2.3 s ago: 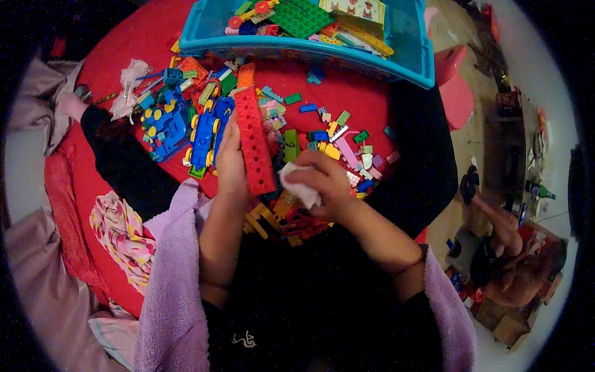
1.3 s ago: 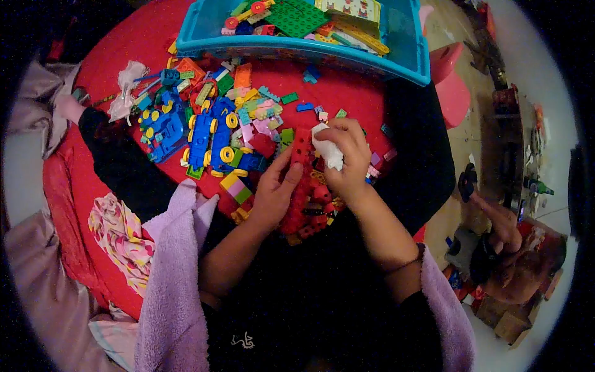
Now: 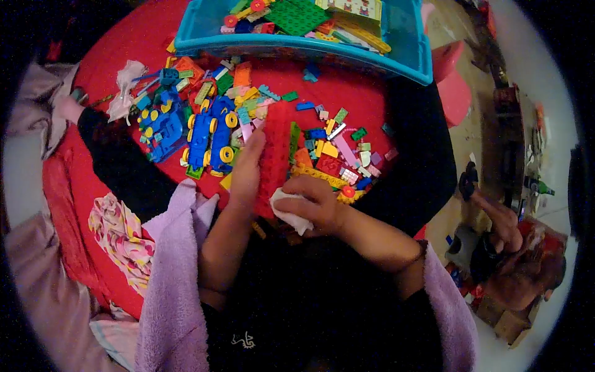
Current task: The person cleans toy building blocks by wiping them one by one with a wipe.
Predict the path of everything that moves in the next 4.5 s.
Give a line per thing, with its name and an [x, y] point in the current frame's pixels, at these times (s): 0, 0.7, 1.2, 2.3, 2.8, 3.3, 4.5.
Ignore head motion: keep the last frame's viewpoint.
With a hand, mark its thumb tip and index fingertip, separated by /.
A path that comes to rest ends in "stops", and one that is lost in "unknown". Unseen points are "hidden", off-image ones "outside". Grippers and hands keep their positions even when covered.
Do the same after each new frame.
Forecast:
long red building block: [273, 160] [270, 157] [302, 180] [283, 162] [278, 157] [269, 154] [292, 170]
crumpled white wipe: [292, 212] [289, 205] [340, 134] [290, 187] [293, 201] [288, 206] [312, 162]
left hand: [257, 132]/[276, 127] [257, 131]/[272, 124] [310, 168]/[310, 155] [268, 142]/[281, 132] [265, 136]/[283, 134] [259, 138]/[273, 129] [284, 139]/[307, 144]
right hand: [282, 218]/[276, 199] [284, 208]/[278, 188] [329, 139]/[327, 121] [289, 189]/[281, 174] [288, 210]/[280, 192] [284, 213]/[276, 199] [305, 164]/[303, 149]

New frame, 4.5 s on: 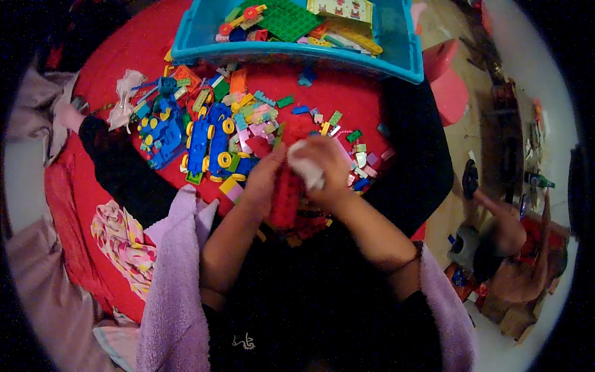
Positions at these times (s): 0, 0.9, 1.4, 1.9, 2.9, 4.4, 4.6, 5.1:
long red building block: [289, 174] [268, 12] stops
crumpled white wipe: [306, 165] [443, 121] [373, 158] [351, 107] [456, 111] [366, 194] [327, 203] [292, 210]
pile of colorful building blocks: [263, 152] [271, 155] [267, 156] [243, 131] [244, 132] [240, 120] stops
left hand: [279, 143]/[302, 147] [314, 235]/[322, 230] [307, 243]/[319, 236] [286, 166]/[292, 152] [320, 210]/[332, 200] [148, 154]/[151, 124] [202, 182]/[202, 163] [243, 221]/[230, 210]
right hand: [300, 166]/[297, 152] [438, 114]/[439, 108] [371, 158]/[385, 157] [348, 104]/[342, 101] [452, 105]/[452, 102] [360, 206]/[370, 199] [323, 218]/[334, 207] [292, 225]/[306, 211]

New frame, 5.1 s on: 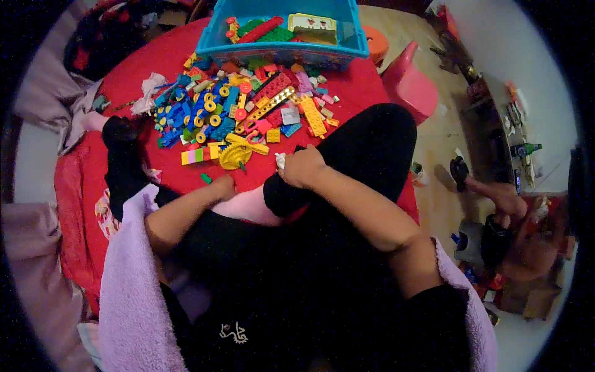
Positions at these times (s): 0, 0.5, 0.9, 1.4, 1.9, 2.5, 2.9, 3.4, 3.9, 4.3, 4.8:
crumpled white wipe: [281, 162] [284, 155] [291, 89] [267, 99] [268, 100] [267, 114] [262, 118] [268, 125] [270, 117] [261, 132] [268, 111]
small yellow block: hidden hidden [245, 103] [256, 108] [252, 111] [255, 115] [250, 116] [248, 112] [250, 112] stops
left hand: [239, 194]/[228, 187] [260, 140]/[268, 144] [239, 97]/[251, 97] [256, 107]/[261, 101] [258, 118]/[253, 102] [258, 123]/[246, 97] [255, 127]/[239, 96] [254, 120]/[233, 97] [256, 121]/[237, 95] [254, 125]/[242, 96] [254, 119]/[254, 106]
right hand: [281, 172]/[293, 166] [283, 160]/[294, 158] [287, 90]/[284, 86] [264, 104]/[263, 90] [264, 103]/[258, 93] [263, 117]/[257, 105] [264, 122]/[254, 109] [268, 133]/[263, 121] [269, 123]/[262, 113] [262, 132]/[254, 121] [267, 116]/[263, 105]

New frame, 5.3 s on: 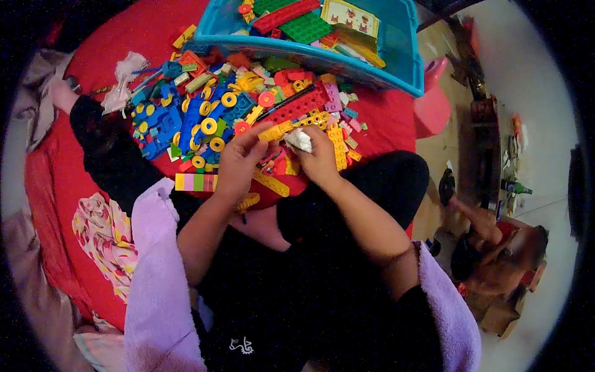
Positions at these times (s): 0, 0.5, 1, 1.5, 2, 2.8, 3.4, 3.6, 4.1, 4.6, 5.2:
crumpled white wipe: [298, 140] [308, 135] [330, 132] [297, 153] [310, 134] [309, 133] [304, 139] [293, 151] [288, 161] stops
yellow car base with red wheels: [255, 113] [255, 113] [271, 141] [283, 145] [285, 149] [282, 150] [279, 142] [280, 147] [276, 142] [274, 137] [265, 130]
left hand: [267, 143]/[270, 125] [263, 92]/[254, 69] [263, 135]/[269, 130] [284, 156]/[282, 137] [277, 147]/[285, 140] [274, 149]/[283, 140] [272, 151]/[270, 135] [274, 148]/[274, 136] [265, 144]/[270, 134] [262, 145]/[269, 138] [257, 140]/[263, 135]
right hand: [296, 147]/[296, 133] [297, 141]/[302, 126] [314, 132]/[323, 118] [294, 152]/[291, 133] [305, 136]/[303, 122] [298, 140]/[297, 128] [293, 148]/[293, 136] [293, 151]/[289, 138] [289, 162]/[282, 149] [286, 168]/[278, 154] [285, 166]/[279, 151]

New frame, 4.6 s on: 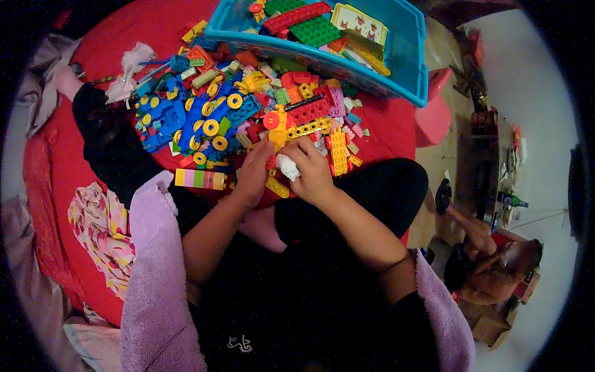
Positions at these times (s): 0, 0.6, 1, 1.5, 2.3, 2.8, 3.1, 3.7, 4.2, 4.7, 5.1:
crumpled white wipe: [287, 166] [289, 165] [303, 157] [299, 161] [321, 141] [325, 142] [308, 148] [319, 137] [299, 152] [293, 160] [298, 150]
yellow car base with red wheels: [277, 138] [269, 130] [262, 137] [268, 138] [286, 150] [289, 156] [286, 155] [286, 153] stops
left hand: [266, 144]/[272, 138] [261, 139]/[267, 135] [265, 133]/[273, 123] [266, 137]/[276, 130] [289, 155]/[295, 144] [293, 156]/[296, 149] [290, 159]/[281, 146] [289, 159]/[282, 140] [291, 158]/[283, 140] [286, 160]/[280, 139] [280, 151]/[277, 140]
right hand: [289, 169]/[281, 154] [287, 167]/[282, 151] [295, 156]/[296, 143] [292, 163]/[290, 149] [309, 143]/[313, 129] [310, 141]/[315, 128] [302, 150]/[304, 134] [304, 141]/[315, 131] [301, 155]/[299, 139] [295, 162]/[291, 144] [295, 154]/[299, 141]

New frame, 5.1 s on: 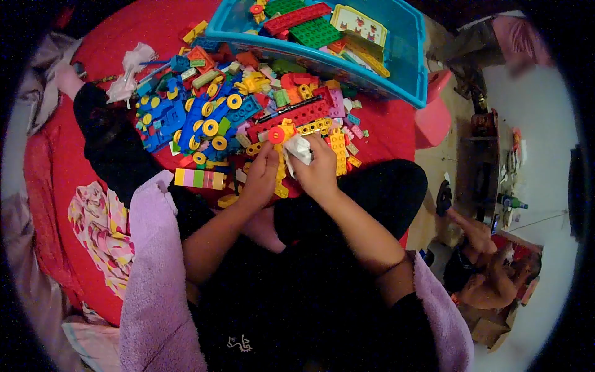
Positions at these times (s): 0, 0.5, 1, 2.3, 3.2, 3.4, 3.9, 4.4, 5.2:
crumpled white wipe: [297, 151] [297, 152] [289, 162] [294, 158] [304, 151] [296, 161] [287, 169] stops
yellow car base with red wheels: [281, 152] [281, 147] [278, 145] [266, 140] [285, 158] [285, 156] [265, 140] [273, 147] [256, 139]
left hand: [280, 152]/[276, 141] [267, 142]/[271, 137] [268, 144]/[277, 140] [256, 141]/[259, 130] [286, 160]/[286, 133] [285, 156]/[282, 132] [267, 137]/[258, 118] [274, 145]/[273, 127] [238, 125]/[254, 121]
right hand: [294, 154]/[298, 141] [294, 156]/[295, 141] [293, 163]/[292, 149] [297, 163]/[293, 147] [299, 156]/[302, 138] [296, 160]/[292, 145] [288, 174]/[281, 158] [287, 173]/[280, 159] [283, 171]/[281, 158]

